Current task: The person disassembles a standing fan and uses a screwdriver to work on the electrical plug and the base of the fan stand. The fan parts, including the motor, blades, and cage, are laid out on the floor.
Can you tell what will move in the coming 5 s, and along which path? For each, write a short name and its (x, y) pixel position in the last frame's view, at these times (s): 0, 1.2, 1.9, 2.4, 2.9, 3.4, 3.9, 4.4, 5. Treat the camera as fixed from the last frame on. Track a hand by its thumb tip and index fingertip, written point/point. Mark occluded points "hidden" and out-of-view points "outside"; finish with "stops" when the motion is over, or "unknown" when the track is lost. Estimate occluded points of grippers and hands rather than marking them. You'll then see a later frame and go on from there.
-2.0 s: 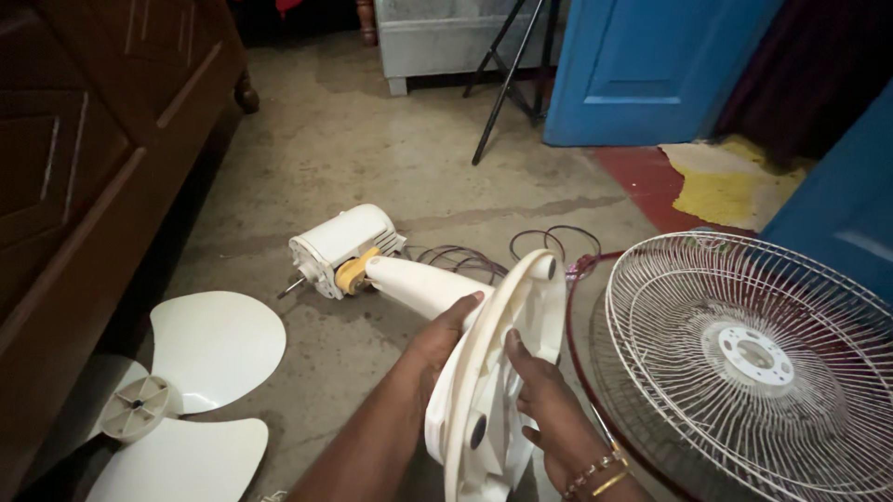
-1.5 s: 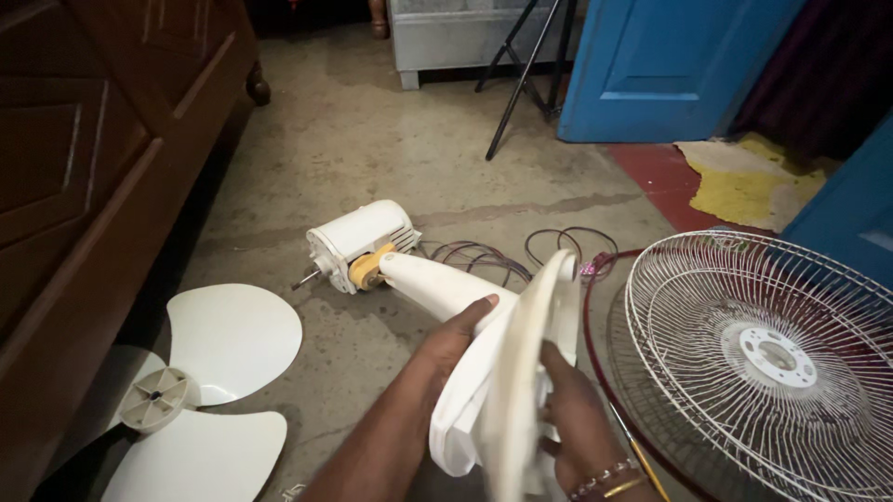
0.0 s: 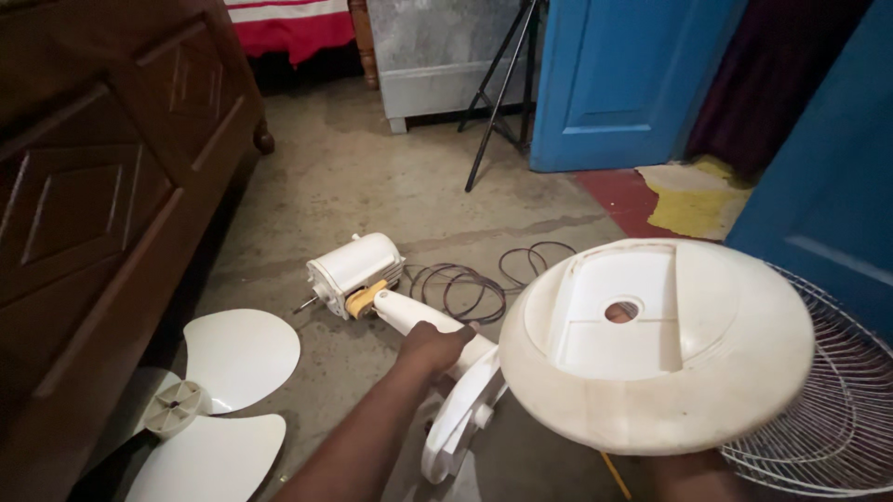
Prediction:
round white fan base: (653, 342) (527, 312) (593, 220) (598, 242) (574, 236) (517, 240) (506, 257) (491, 250) (491, 250)
white fan stand with motor: (405, 315) (392, 297) (392, 297) (392, 297) (392, 297) (392, 297) (392, 297) (392, 297) (374, 316)
power cord with white plug: (472, 289) hidden (464, 273) (461, 290) (477, 314) (480, 356) (474, 350) (478, 349) (465, 337)
left hand: (475, 326)/(442, 341) (426, 285)/(425, 280) (511, 307)/(503, 280) (521, 307)/(514, 296) (512, 349)/(507, 347) (498, 387)/(462, 393) (488, 381)/(466, 382) (482, 376)/(469, 370) (433, 345)/(369, 339)
right hand: (674, 320)/(618, 309) (609, 315)/(561, 310) (672, 278)/(662, 258) (691, 307)/(681, 285) (657, 290)/(642, 274) (565, 254)/(553, 252) (532, 298)/(527, 301) (537, 286)/(550, 295) (424, 367)/(446, 358)

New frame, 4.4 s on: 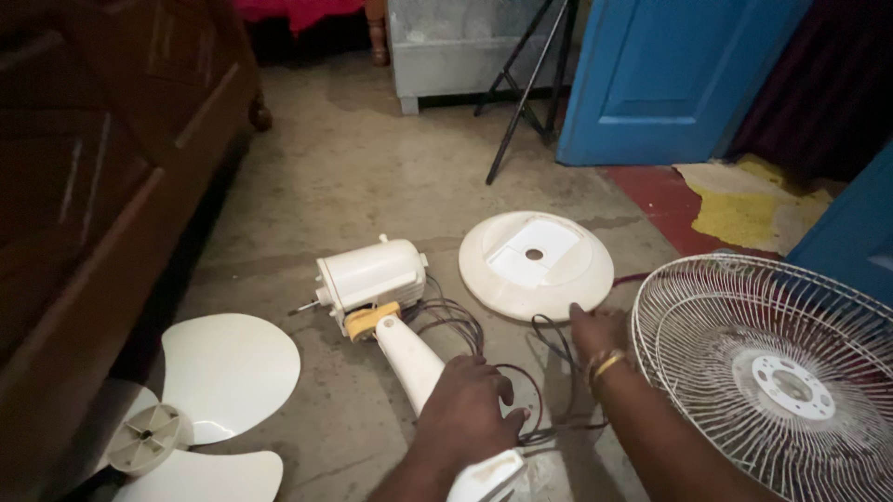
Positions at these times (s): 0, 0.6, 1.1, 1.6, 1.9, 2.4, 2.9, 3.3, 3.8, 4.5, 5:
power cord with white plug: (513, 379) (497, 364) (497, 364) (497, 364) (497, 364) (497, 364) (497, 364) (497, 364) (497, 364) (497, 364) (433, 293)
left hand: (520, 415)/(503, 405) (456, 368)/(380, 355) (450, 361)/(379, 352) (450, 360)/(378, 352) (450, 359)/(381, 352) (449, 361)/(384, 355) (368, 295)/(378, 312) (383, 298)/(385, 306) (379, 309)/(383, 321) (408, 321)/(389, 323) (417, 331)/(387, 337)
right hand: (573, 299)/(586, 308) (448, 399)/(470, 382) (442, 399)/(469, 389) (441, 398)/(470, 387) (440, 397)/(471, 386) (437, 397)/(471, 386) (431, 448)/(471, 385) (430, 447)/(465, 391) (433, 446)/(466, 394) (438, 412)/(462, 387) (441, 294)/(450, 286)

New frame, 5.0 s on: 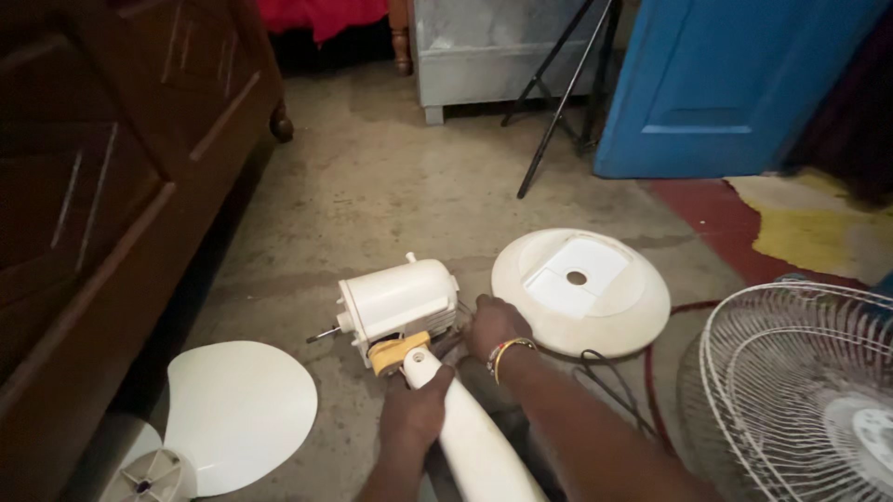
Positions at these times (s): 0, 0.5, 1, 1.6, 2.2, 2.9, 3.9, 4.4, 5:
power cord with white plug: (465, 323) (528, 253) (557, 417) outside outside outside outside outside outside
left hand: (448, 368)/(414, 371) (447, 368)/(404, 376) (554, 457)/(571, 442) outside/(429, 495) outside/(436, 493) outside outside/(441, 486) outside outside
right hand: (471, 323)/(481, 315) (537, 301)/(545, 290) outside outside outside outside outside outside outside

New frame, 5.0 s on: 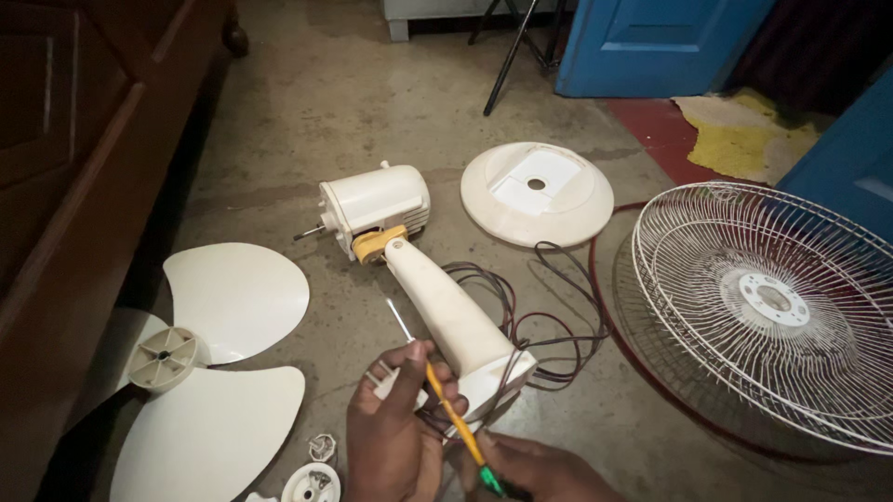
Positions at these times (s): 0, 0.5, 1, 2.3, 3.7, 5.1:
power cord with white plug: (392, 385) (380, 369) (453, 395) (440, 409) (487, 431) (356, 324)
yellow and green screwdriver: (455, 416) (512, 372) (471, 380) (495, 397) (514, 406) (486, 365)
left hand: (413, 351)/(427, 354) (432, 356)/(425, 350) (451, 403)/(464, 379) (445, 419)/(464, 403) (465, 429)/(479, 425) (341, 318)/(363, 305)
right hand: (484, 435)/(460, 455) (559, 377)/(563, 351) (538, 396)/(539, 356) (549, 407)/(547, 376) (538, 421)/(541, 387) (536, 407)/(538, 373)

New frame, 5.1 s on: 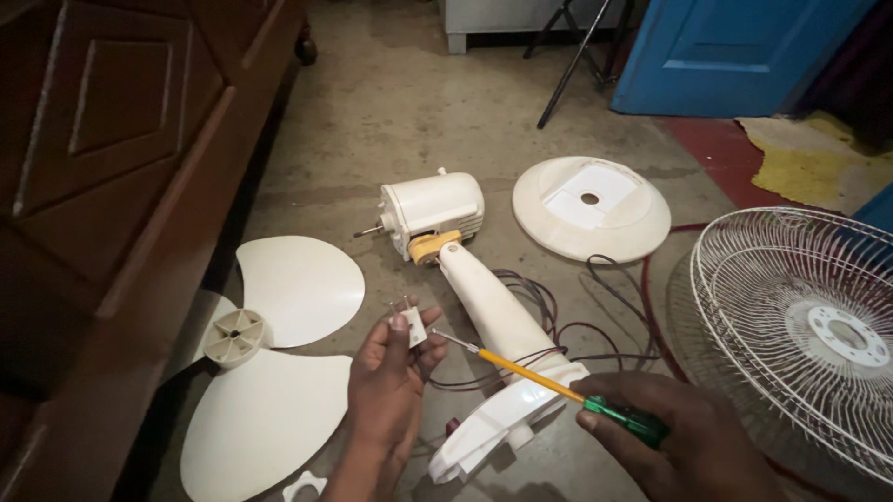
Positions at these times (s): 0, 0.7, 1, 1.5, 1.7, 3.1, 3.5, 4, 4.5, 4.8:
power cord with white plug: (412, 326) (426, 323) (426, 322) (439, 327) (441, 330) (447, 334) stops
yellow and green screwdriver: (537, 378) (533, 387) (532, 385) (542, 384) (546, 391) (549, 393) (557, 392) (558, 392) (557, 391) (561, 385)
left hand: (399, 319)/(418, 309) (419, 329)/(427, 318) (421, 330)/(427, 320) (434, 333)/(440, 325) (440, 335)/(445, 328) (451, 343)/(450, 335) (455, 352)/(456, 346) (454, 346)/(453, 338) stops
right hand: (588, 425)/(590, 391) (580, 435)/(580, 407) (583, 433)/(584, 404) (582, 414)/(578, 399) (595, 418)/(595, 447) (593, 430)/(596, 416) (610, 442)/(604, 394) (612, 434)/(630, 441) (604, 432)/(620, 402) (607, 423)/(615, 399)

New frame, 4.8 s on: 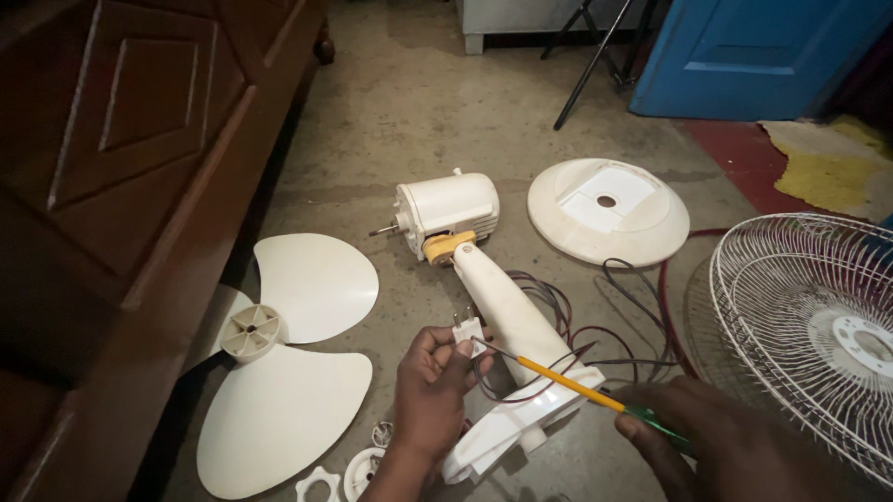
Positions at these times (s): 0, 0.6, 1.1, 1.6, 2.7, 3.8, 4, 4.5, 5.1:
left hand: (466, 343)/(469, 337) (466, 342)/(469, 336) (463, 340)/(468, 332) (462, 340)/(465, 333) (467, 350)/(474, 340) (469, 351)/(479, 345) (472, 351)/(480, 346) stops
right hand: (622, 426)/(631, 403) (625, 424)/(634, 438) (627, 435)/(623, 435) (622, 438)/(622, 441) (645, 432)/(650, 421) (648, 412)/(653, 415) (635, 427)/(654, 417) (655, 414)/(674, 425) (651, 417)/(676, 423)

